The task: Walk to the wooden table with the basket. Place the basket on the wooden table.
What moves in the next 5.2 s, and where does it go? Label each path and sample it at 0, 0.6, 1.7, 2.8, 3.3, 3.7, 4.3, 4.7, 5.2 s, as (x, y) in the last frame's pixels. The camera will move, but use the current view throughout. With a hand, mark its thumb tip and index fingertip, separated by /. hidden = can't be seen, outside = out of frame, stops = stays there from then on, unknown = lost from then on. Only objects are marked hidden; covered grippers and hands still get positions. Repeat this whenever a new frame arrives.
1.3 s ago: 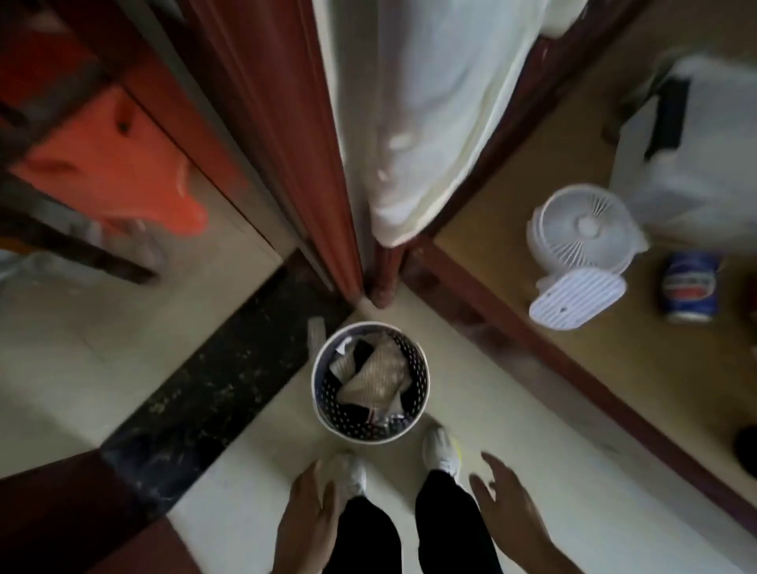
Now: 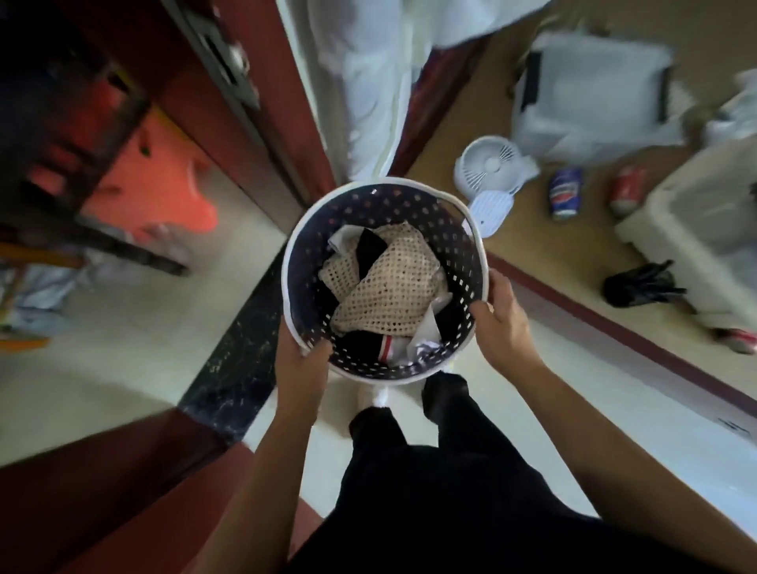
round perforated laundry basket with clothes: (384, 282) outside hidden hidden hidden hidden outside outside outside
left hand: (329, 348)/(313, 304) outside unknown
right hand: (477, 302)/(476, 272) outside unknown

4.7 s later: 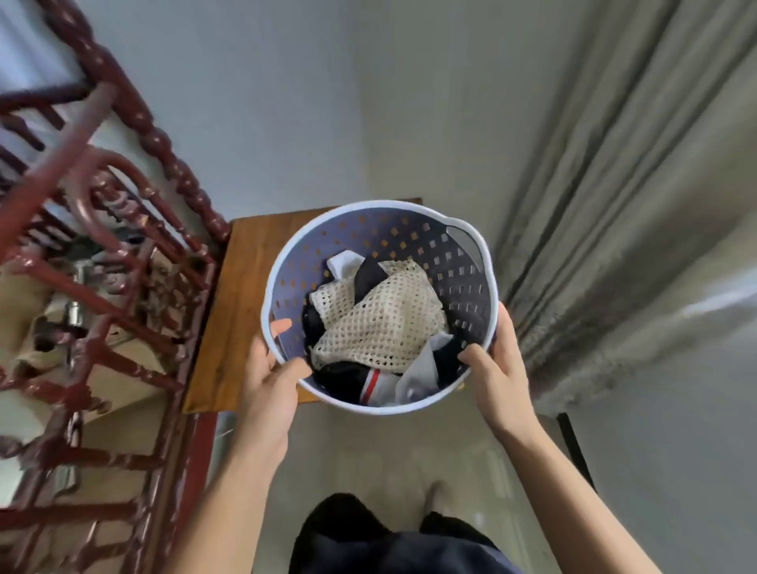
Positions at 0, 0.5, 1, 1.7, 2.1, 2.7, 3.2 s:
round perforated laundry basket with clothes: (380, 307) (307, 226) (317, 218) (313, 219) (274, 209) (260, 206) (235, 192)
left hand: (304, 363)/(298, 321) (258, 271)/(250, 245) (276, 253)/(272, 237) (288, 260)/(279, 256) (241, 243)/(239, 238) (265, 249)/(254, 257) (236, 230)/(223, 243)
right hand: (467, 357)/(464, 303) (365, 244)/(369, 213) (358, 242)/(366, 220) (361, 230)/(362, 205) (311, 217)/(319, 203) (292, 224)/(302, 213) (264, 211)/(277, 206)

